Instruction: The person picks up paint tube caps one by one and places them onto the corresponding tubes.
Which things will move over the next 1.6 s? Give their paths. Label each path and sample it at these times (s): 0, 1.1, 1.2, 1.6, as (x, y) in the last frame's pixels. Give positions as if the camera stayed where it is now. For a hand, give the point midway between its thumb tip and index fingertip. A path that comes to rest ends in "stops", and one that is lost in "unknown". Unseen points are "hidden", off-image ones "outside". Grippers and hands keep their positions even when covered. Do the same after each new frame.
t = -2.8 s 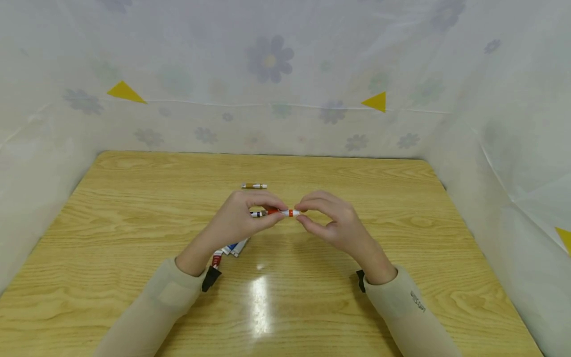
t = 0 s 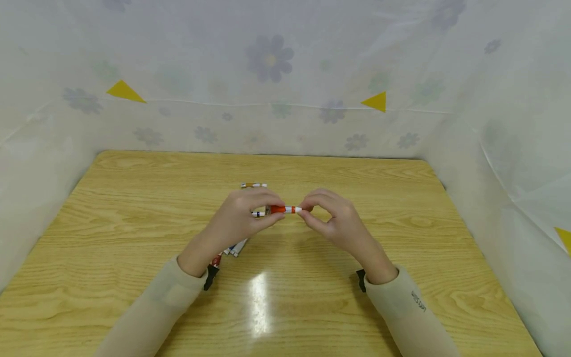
orange-red paint tube: (282, 209) (262, 192) (258, 189) (238, 180)
small white tube cap: (299, 209) (279, 192) (275, 189) (254, 179)
left hand: (287, 214) (266, 196) (262, 193) (244, 184)

